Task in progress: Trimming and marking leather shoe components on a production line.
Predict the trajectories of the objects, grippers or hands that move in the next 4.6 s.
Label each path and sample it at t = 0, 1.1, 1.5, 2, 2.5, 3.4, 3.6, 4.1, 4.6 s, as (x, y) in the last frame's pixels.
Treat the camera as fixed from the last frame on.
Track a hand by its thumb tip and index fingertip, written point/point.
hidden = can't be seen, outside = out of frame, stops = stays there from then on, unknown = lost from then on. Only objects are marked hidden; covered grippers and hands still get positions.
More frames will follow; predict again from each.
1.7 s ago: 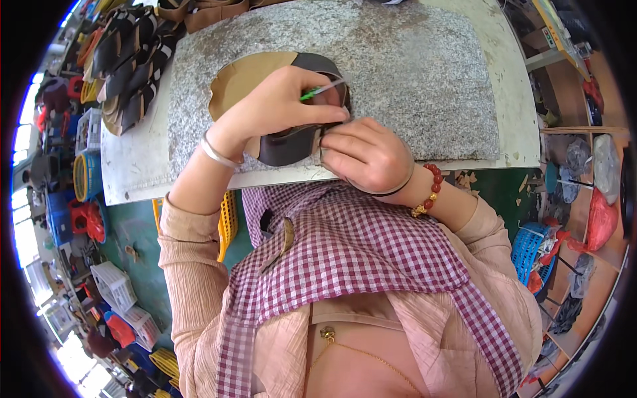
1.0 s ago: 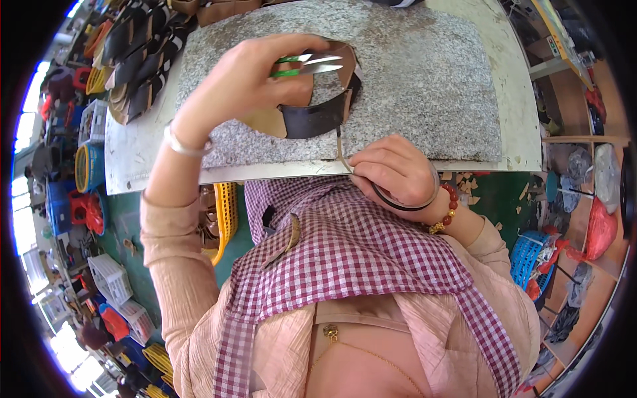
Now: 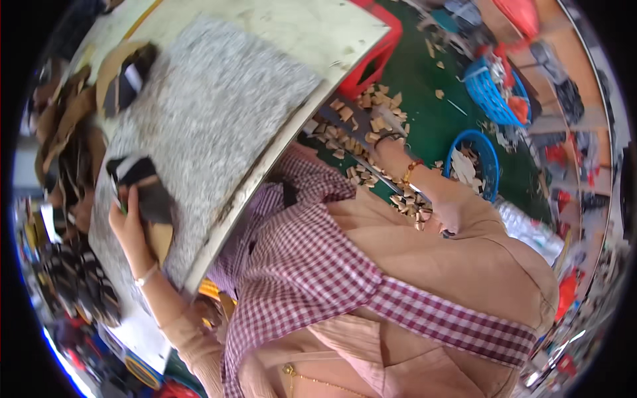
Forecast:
green-handled thread snips: (121, 202) hidden hidden (329, 150) (187, 129) (170, 138) (184, 141) (174, 137) (382, 189)
tan and black leather shoe upper: (147, 204) (137, 229) (140, 218) (144, 214) stops
plastic-wrapped pack of black tape rolls: hidden hidden (348, 91) (352, 122) (228, 110) (204, 101) (210, 100) (246, 96) (443, 75)
left hand: (137, 193)/(138, 194) (120, 219)/(128, 224) (105, 215)/(115, 215) (345, 162)/(331, 117) (220, 132)/(202, 109) (205, 131)/(191, 116) (209, 128)/(193, 114) (203, 132)/(198, 126) (372, 194)/(378, 181)
right hand: (366, 147)/(364, 144) (312, 92)/(315, 89) (341, 99)/(340, 100) (366, 111)/(361, 107) (237, 126)/(231, 103) (210, 133)/(202, 105) (217, 114)/(210, 87) (294, 62)/(273, 65) (465, 68)/(451, 64)

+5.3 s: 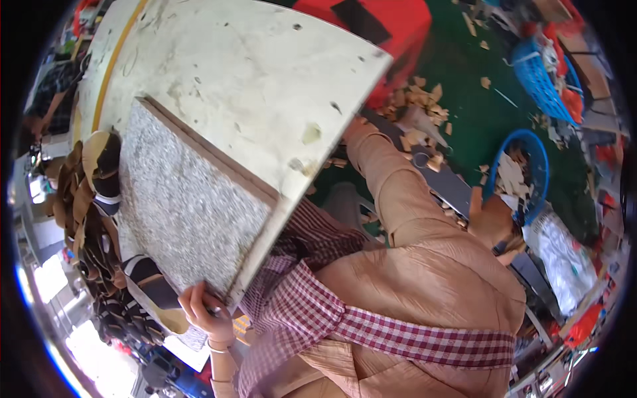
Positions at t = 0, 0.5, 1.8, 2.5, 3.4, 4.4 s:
green-handled thread snips: (213, 310) hidden (190, 318) (128, 293) (124, 295) (133, 296)
thin black tape roll: hidden hidden (250, 314) (136, 298) stops
left hand: (206, 300)/(201, 285) (206, 309)/(204, 293) (205, 310)/(185, 300) (125, 293)/(117, 288) (132, 293)/(125, 288) (136, 295)/(126, 295)
right hand: (412, 166)/(431, 176) (438, 144)/(460, 161) (265, 302)/(260, 315) (126, 300)/(132, 306) (136, 305)/(138, 310) (141, 297)/(146, 308)

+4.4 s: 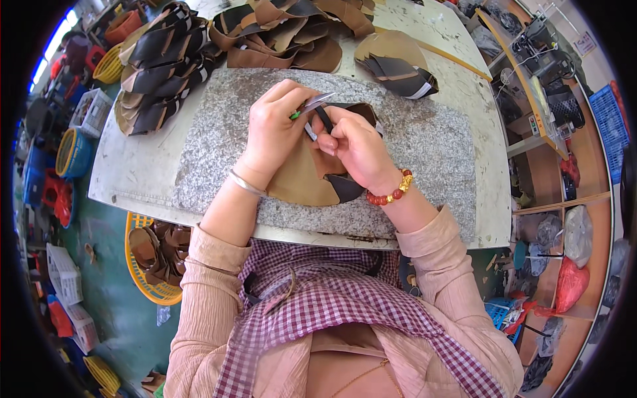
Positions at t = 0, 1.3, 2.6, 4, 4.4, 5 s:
green-handled thread snips: (310, 106) (300, 156) (325, 148) (348, 159) (339, 162) (416, 86)
tan and black leather shoe upper: (317, 167) (317, 167) (316, 161) (327, 152) (333, 161) (434, 121)
thin black tape roll: (320, 121) (383, 161) (455, 179) (424, 171) (424, 160) (513, 178)
left hand: (306, 110)/(317, 97) (343, 169)/(338, 157) (328, 172)/(333, 171) (348, 174)/(353, 162) (349, 178)/(355, 170) (408, 108)/(423, 111)
right hand: (331, 128)/(310, 133) (391, 128)/(363, 69) (397, 175)/(398, 177) (381, 157)/(384, 154) (386, 159)/(389, 155) (464, 144)/(470, 135)

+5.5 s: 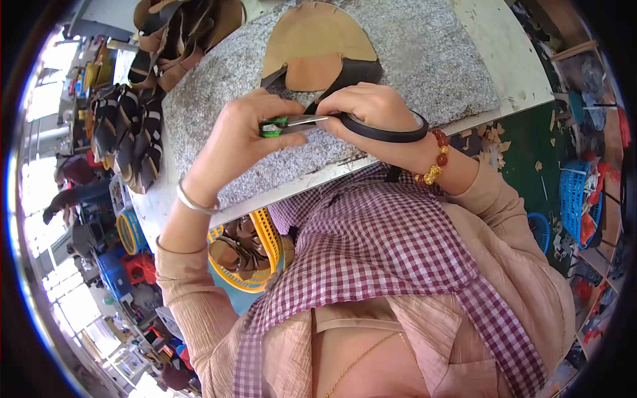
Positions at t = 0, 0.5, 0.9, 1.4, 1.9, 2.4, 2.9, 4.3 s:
green-handled thread snips: (289, 124) (281, 124) (299, 110) (302, 114) (316, 108) (315, 132) (315, 115) (160, 221)
tan and black leather shoe upper: (318, 68) (319, 69) (322, 71) (315, 79) (306, 94) (315, 102) (311, 107) (151, 181)
thin black tape roll: (384, 126) (396, 110) (402, 104) (408, 94) (401, 100) (403, 86) (412, 103) outside
left hand: (286, 130)/(294, 115) (301, 138)/(308, 115) (313, 130)/(311, 107) (310, 133)/(316, 118) (319, 137)/(330, 122) (329, 145)/(341, 126) (324, 127)/(326, 114) (160, 213)/(159, 211)
right hand: (325, 120)/(325, 114) (338, 103)/(338, 100) (348, 113)/(348, 111) (353, 98)/(353, 94) (350, 106)/(352, 102) (354, 108)/(358, 102) (364, 114)/(365, 109) outside

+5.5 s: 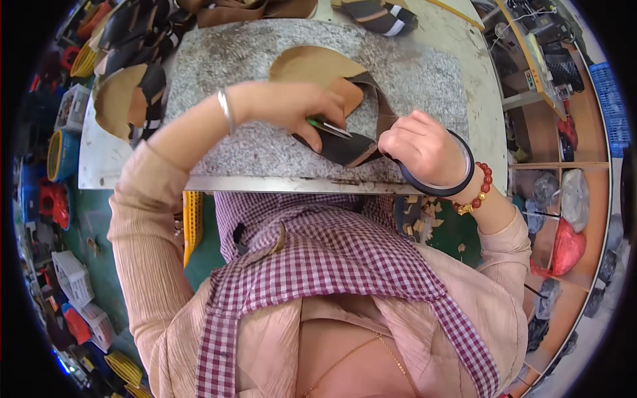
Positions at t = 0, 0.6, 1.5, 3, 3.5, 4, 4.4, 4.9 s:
green-handled thread snips: (326, 127) (291, 122) (300, 97) (338, 105) (399, 53) (333, 114) (342, 115) (331, 126)
tan and black leather shoe upper: (333, 102) (301, 99) (306, 93) (309, 105) (347, 105) (387, 105) (379, 109) (375, 111)
thin black tape roll: (436, 163) (430, 108) (400, 120) (431, 110) (466, 105) (407, 177) (402, 176) (426, 165)
left hand: (319, 137)/(341, 121) (296, 141)/(302, 126) (307, 121)/(317, 113) (347, 118)/(354, 108) (413, 82)/(402, 79) (329, 128)/(342, 126) (341, 131)/(343, 133) (334, 138)/(340, 131)
right hand: (387, 149)/(385, 146) (380, 98)/(382, 90) (346, 110)/(349, 105) (391, 107)/(390, 102) (421, 83)/(419, 75) (377, 149)/(378, 141) (364, 152)/(370, 144) (390, 147)/(394, 145)

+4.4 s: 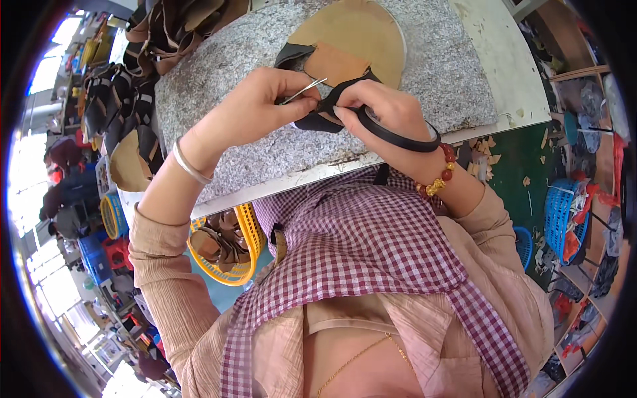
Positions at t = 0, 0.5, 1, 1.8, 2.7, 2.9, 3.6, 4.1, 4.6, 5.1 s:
green-handled thread snips: (301, 93) (296, 109) (330, 85) (334, 70) (189, 108) (129, 208) (148, 167) (301, 114) (289, 84) (278, 84)
tan and black leather shoe upper: (340, 66) (338, 69) (336, 68) (340, 81) (262, 101) (146, 168) (140, 169) stops
tan and black leather shoe upper: outside outside outside outside outside outside (313, 43) (320, 87) (299, 68) (302, 67)
thin black tape roll: (398, 130) (424, 107) (419, 110) (427, 97) (456, 77) (387, 13) (405, 57) (418, 97) (377, 67) (348, 67)
left hand: (307, 109)/(310, 110) (304, 119)/(309, 108) (332, 114)/(330, 103) (323, 83)/(339, 67) (208, 96)/(202, 87) (133, 194)/(130, 193) (155, 152)/(148, 139) (288, 133)/(297, 111) (299, 111)/(301, 95) (280, 106)/(295, 103)
right hand: (344, 120)/(344, 109) (371, 103)/(374, 98) (373, 98)/(375, 94) (383, 93)/(381, 89) (414, 74)/(406, 67) (350, 23)/(343, 8) unknown

